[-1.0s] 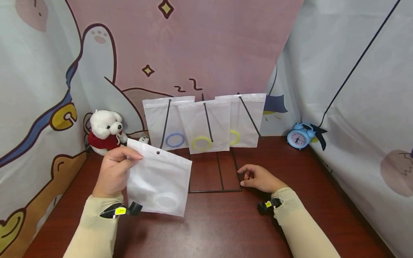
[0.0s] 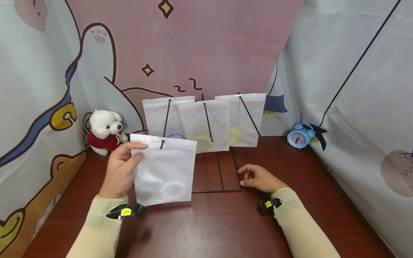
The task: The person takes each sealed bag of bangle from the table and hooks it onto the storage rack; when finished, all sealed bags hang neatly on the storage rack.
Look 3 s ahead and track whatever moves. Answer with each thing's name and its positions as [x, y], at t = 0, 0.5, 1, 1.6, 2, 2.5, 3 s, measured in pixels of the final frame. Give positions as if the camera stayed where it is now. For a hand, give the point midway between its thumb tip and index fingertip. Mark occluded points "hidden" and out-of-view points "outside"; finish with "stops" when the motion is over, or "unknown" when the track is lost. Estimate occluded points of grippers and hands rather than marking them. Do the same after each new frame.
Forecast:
translucent sealed bag with white bangle: [164, 171] [172, 169] [173, 170] [173, 170] [171, 160] [168, 150] [165, 141]
left hand: [147, 150] [157, 159] [163, 169] [165, 172] [164, 164] [162, 154] [160, 151]

